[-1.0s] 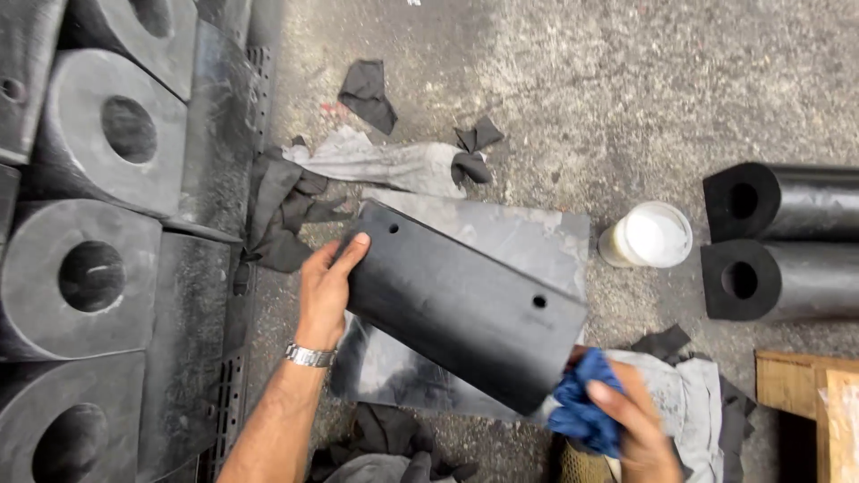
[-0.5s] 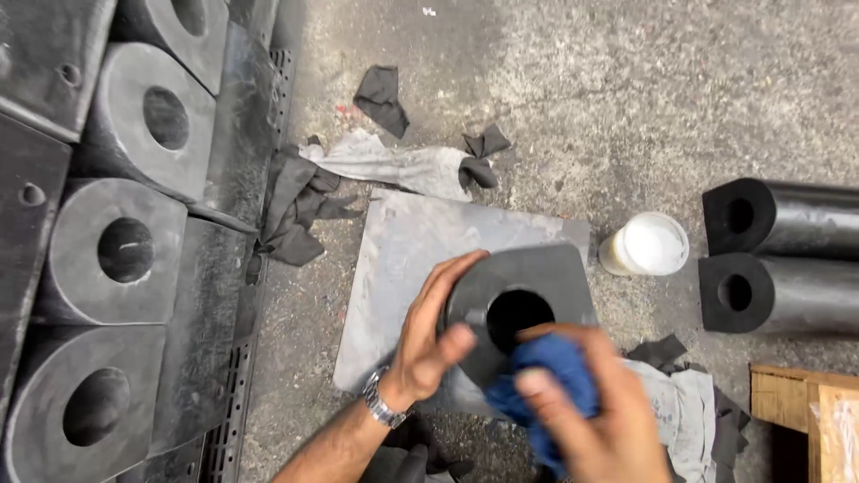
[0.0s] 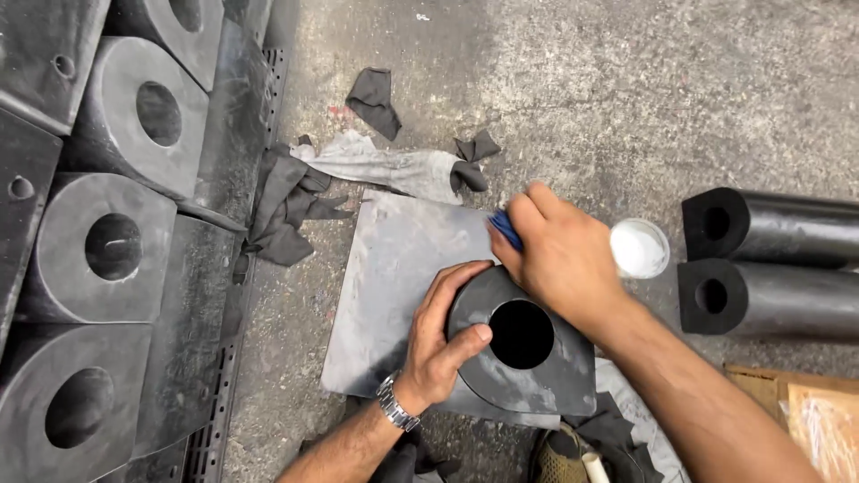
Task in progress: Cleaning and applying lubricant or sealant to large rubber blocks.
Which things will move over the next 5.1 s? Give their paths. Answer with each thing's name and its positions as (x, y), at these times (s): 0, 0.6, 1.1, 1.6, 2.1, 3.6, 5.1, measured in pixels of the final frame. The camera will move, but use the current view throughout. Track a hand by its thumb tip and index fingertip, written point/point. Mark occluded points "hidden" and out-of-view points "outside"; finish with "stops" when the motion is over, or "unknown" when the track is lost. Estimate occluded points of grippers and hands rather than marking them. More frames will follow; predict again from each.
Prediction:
black D-shaped rubber block: (521, 338) (515, 330) (529, 342) (534, 339) (542, 338) (525, 355) (455, 366)
blue cloth: (507, 228) (544, 335) (426, 295) (443, 311) (439, 333) hidden (536, 363)
left hand: (486, 331)/(485, 264) (481, 319)/(478, 257) (452, 340)/(463, 279) (457, 360)/(465, 342) (451, 385)/(468, 293) (505, 321)/(533, 278) (470, 469)/(470, 401)
right hand: (489, 242)/(518, 232) (531, 346)/(556, 336) (413, 310)/(443, 286) (454, 310)/(475, 289) (427, 356)/(451, 324) (475, 457)/(487, 442) (572, 343)/(555, 341)

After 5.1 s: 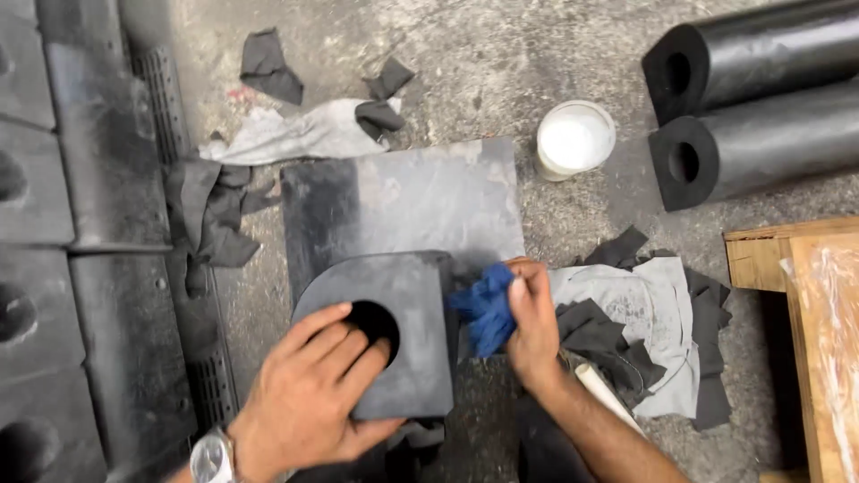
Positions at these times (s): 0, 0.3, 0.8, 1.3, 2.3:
black D-shaped rubber block: (383, 335) (386, 342) (334, 278) (553, 329) outside
blue cloth: (486, 309) (468, 303) (469, 347) (686, 482) outside
left hand: (399, 437)/(386, 371) (410, 411)/(388, 350) (290, 226)/(263, 228) unknown
right hand: (519, 280)/(505, 281) (466, 284)/(473, 281) (479, 286)/(445, 317) (687, 464)/(656, 431) outside/(746, 453)

